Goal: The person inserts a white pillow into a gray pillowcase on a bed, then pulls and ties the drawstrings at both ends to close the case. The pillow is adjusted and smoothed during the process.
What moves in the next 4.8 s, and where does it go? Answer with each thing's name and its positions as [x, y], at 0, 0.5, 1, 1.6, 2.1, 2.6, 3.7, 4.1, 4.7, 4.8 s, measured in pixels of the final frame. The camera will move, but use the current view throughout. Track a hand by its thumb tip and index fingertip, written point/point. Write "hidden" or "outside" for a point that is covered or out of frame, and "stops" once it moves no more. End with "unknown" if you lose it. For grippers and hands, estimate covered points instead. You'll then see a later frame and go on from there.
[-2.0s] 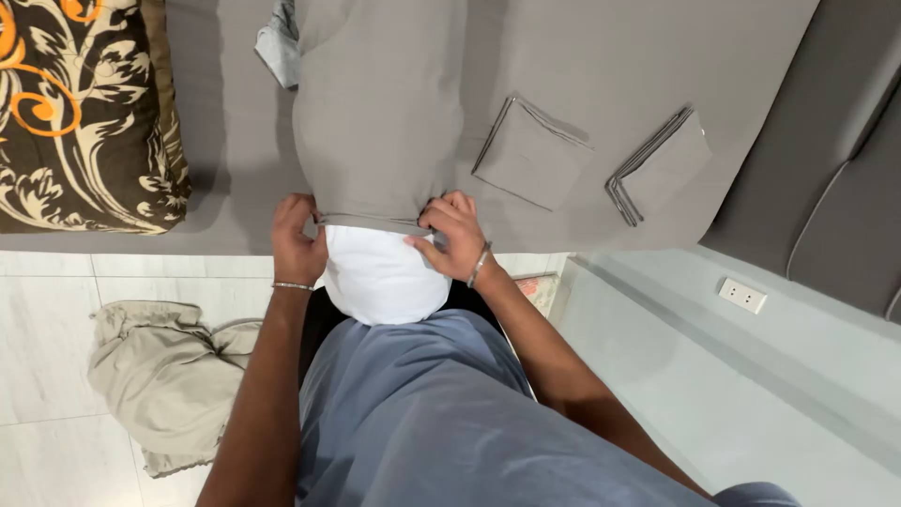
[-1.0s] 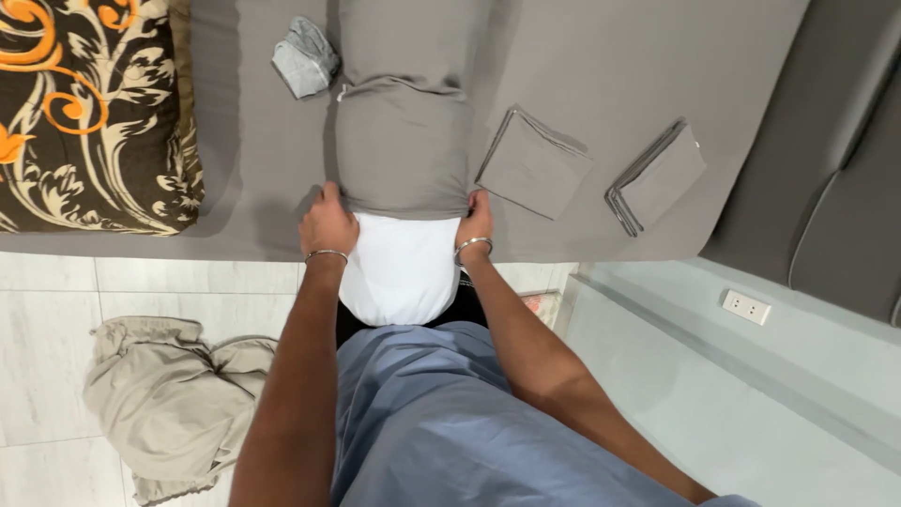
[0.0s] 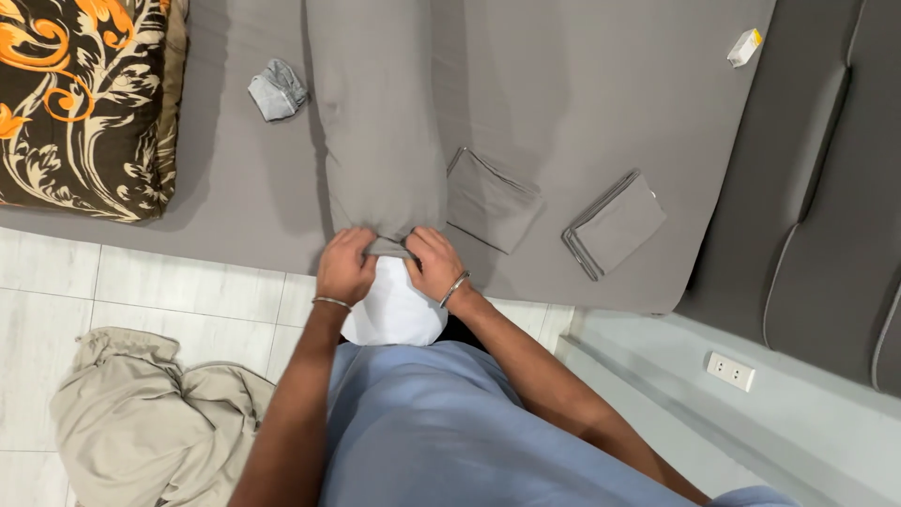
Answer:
white bolster pillow: [394, 303] [400, 305] [259, 327] [199, 231] outside [287, 32] hidden hidden hidden hidden
gray bolster pillowcase: [377, 120] [377, 126] [408, 145] [429, 210] [426, 195] [394, 188] [442, 238] [423, 252] [427, 268] [422, 254]
left hand: [372, 254]/[373, 240] [388, 260]/[384, 256] [381, 309]/[362, 300] [284, 248]/[298, 251] [302, 65]/[276, 11] [436, 333]/[412, 315] [458, 350]/[452, 351] [446, 362]/[444, 366] [461, 372]/[458, 363] [458, 387]/[459, 374]
right hand: [408, 258]/[412, 251] [430, 251]/[433, 235] [385, 311]/[372, 297] [482, 256]/[465, 234] [389, 289]/[386, 269] [496, 372]/[496, 354] [507, 336]/[503, 329] [482, 352]/[481, 357] [467, 358]/[460, 347] [451, 340]/[447, 331]

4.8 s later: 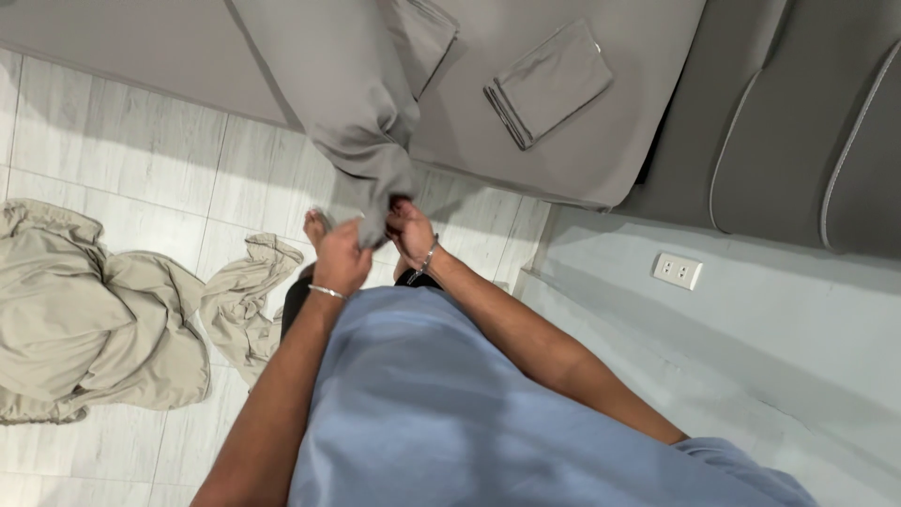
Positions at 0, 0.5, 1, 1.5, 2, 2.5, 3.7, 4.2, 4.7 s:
gray bolster pillowcase: [338, 87] [387, 66] outside outside outside outside outside outside [360, 15]
left hand: [368, 244]/[371, 229] [422, 282]/[399, 278] [358, 109]/[343, 132] [383, 114]/[346, 127] [357, 97]/[347, 107] [362, 144]/[359, 129] [361, 93]/[355, 89] [351, 59]/[342, 55] [345, 116]/[342, 117]
right hand: [387, 220]/[383, 209] [377, 197]/[382, 178] [364, 155]/[395, 115] [360, 170]/[353, 169] [358, 162]/[367, 169] [357, 151]/[376, 139] [416, 193]/[410, 185] [435, 199]/[416, 192] [445, 188]/[425, 176]

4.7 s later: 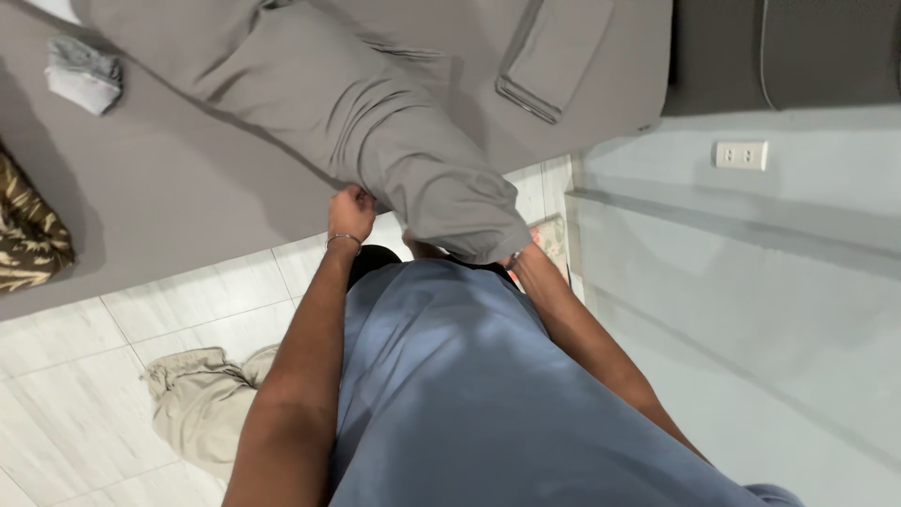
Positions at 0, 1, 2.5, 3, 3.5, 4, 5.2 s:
white bolster pillow: [49, 8] hidden [452, 230] [469, 207] [485, 186] [446, 216] hidden
gray bolster pillowcase: [324, 106] [347, 84] [361, 87] [369, 85] [401, 95] [348, 117] [262, 56]
left hand: [369, 196]/[366, 197] [352, 109]/[347, 109] [316, 66]/[305, 76] [383, 176]/[360, 154] [376, 136]/[384, 145] [300, 76]/[280, 105] [265, 107]/[254, 107]
right hand: [491, 199]/[466, 198] [472, 174]/[461, 182] [492, 208]/[486, 215] [459, 213]/[485, 190] [471, 196]/[493, 160] [472, 199]/[469, 196] [422, 235]/[420, 237]

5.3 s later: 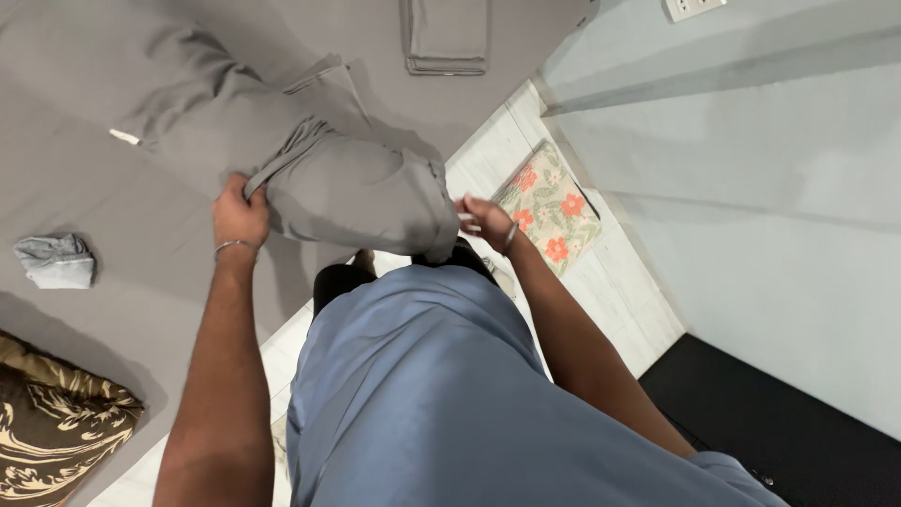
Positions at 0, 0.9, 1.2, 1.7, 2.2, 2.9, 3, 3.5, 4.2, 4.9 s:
white bolster pillow: hidden hidden hidden [472, 180] [137, 126] [128, 99] [124, 99] [109, 105] [167, 127] [137, 70]
gray bolster pillowcase: [239, 130] [250, 148] [238, 153] [292, 140] [384, 141] [378, 128] [386, 128] [376, 135] [389, 128] [387, 114]
left hand: [262, 185]/[252, 191] [307, 145]/[274, 145] [308, 170]/[281, 152] [269, 141]/[265, 143] [426, 159]/[416, 160] [428, 159]/[409, 177] [432, 153]/[412, 171] [409, 174]/[404, 186] [409, 174]/[389, 164] [379, 130]/[373, 145]
right hand: [459, 201]/[453, 216] [433, 215]/[435, 210] [388, 216]/[372, 220] [463, 172]/[468, 178] [572, 113]/[572, 106] [442, 162]/[463, 148] [443, 167]/[456, 160] [449, 166]/[451, 159] [425, 156]/[432, 152] [418, 130]/[420, 119]

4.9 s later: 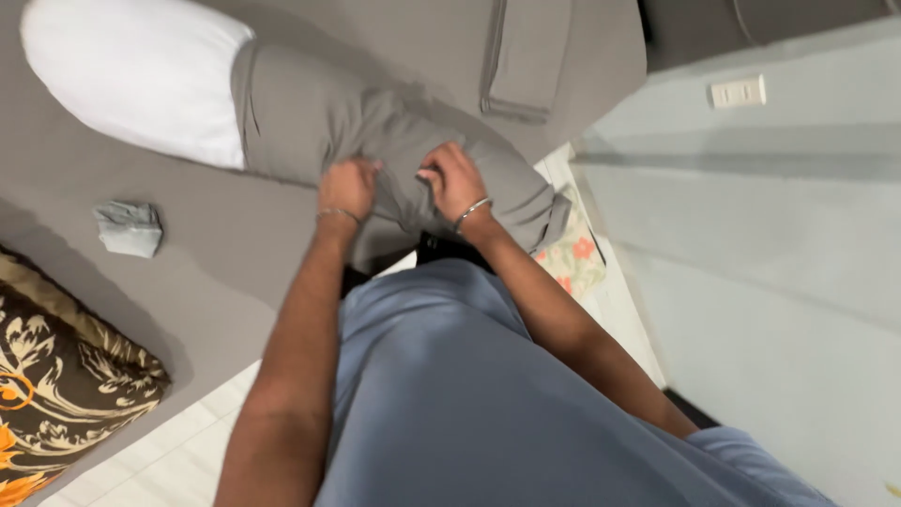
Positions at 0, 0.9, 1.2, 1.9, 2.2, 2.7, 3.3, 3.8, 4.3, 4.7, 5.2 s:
white bolster pillow: [138, 77] [139, 107] [161, 120] [175, 155] [223, 211] [217, 265] [216, 261] [222, 260] [215, 264] [221, 251] [214, 248]
gray bolster pillowcase: [394, 155] [402, 154] [408, 167] [431, 189] [455, 186] [443, 212] [442, 209] [445, 209] [440, 211] [442, 203] [429, 198]
left hand: [384, 169]/[375, 180] [351, 163]/[331, 177] [362, 218]/[351, 226] [389, 174]/[378, 189] [262, 197]/[261, 212] [435, 221]/[406, 238] [438, 200]/[427, 217] [413, 204]/[395, 195] [360, 202]/[359, 199] [395, 188]/[372, 183] [345, 201]/[338, 202]
right hand: [422, 178]/[427, 168] [509, 207]/[511, 180] [488, 195]/[508, 175] [476, 212]/[490, 182] [510, 210]/[523, 181] [493, 170]/[481, 154] [509, 176]/[505, 157] [512, 174]/[509, 157] [511, 172]/[508, 157] [508, 171]/[502, 151] [494, 168]/[512, 166]

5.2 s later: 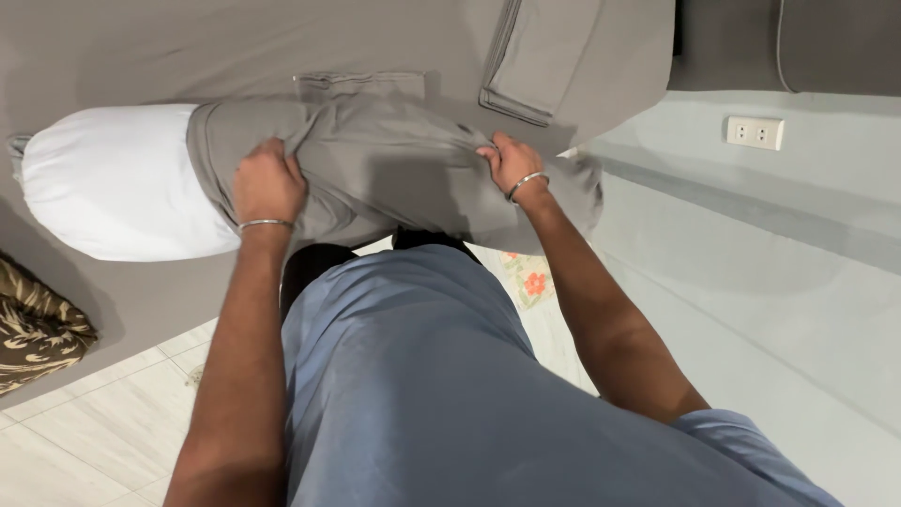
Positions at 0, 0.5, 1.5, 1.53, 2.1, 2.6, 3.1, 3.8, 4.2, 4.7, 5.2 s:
white bolster pillow: [120, 183] [117, 199] [103, 156] [111, 158] [153, 159] [176, 233] [151, 204] [158, 204] [148, 181] [110, 206] [165, 231]
gray bolster pillowcase: [394, 169] [388, 155] [362, 159] [366, 161] [408, 194] [415, 210] [396, 131] [421, 121] [425, 112] [362, 142] [391, 153]
left hand: [292, 155]/[284, 155] [272, 194]/[254, 213] [158, 172]/[159, 197] [170, 177]/[169, 199] [244, 203]/[220, 211] [292, 173]/[282, 185] [174, 167]/[192, 202] [262, 193]/[252, 211] [272, 124]/[244, 145] [160, 216]/[178, 254] [296, 249]/[276, 265]
right hand: [477, 149]/[498, 151] [489, 111]/[491, 106] [434, 162]/[420, 149] [435, 164]/[421, 148] [416, 203]/[410, 151] [428, 223]/[442, 183] [450, 157]/[463, 114] [433, 144]/[437, 134] [422, 150]/[422, 77] [481, 104]/[476, 89] [415, 157]/[395, 82]

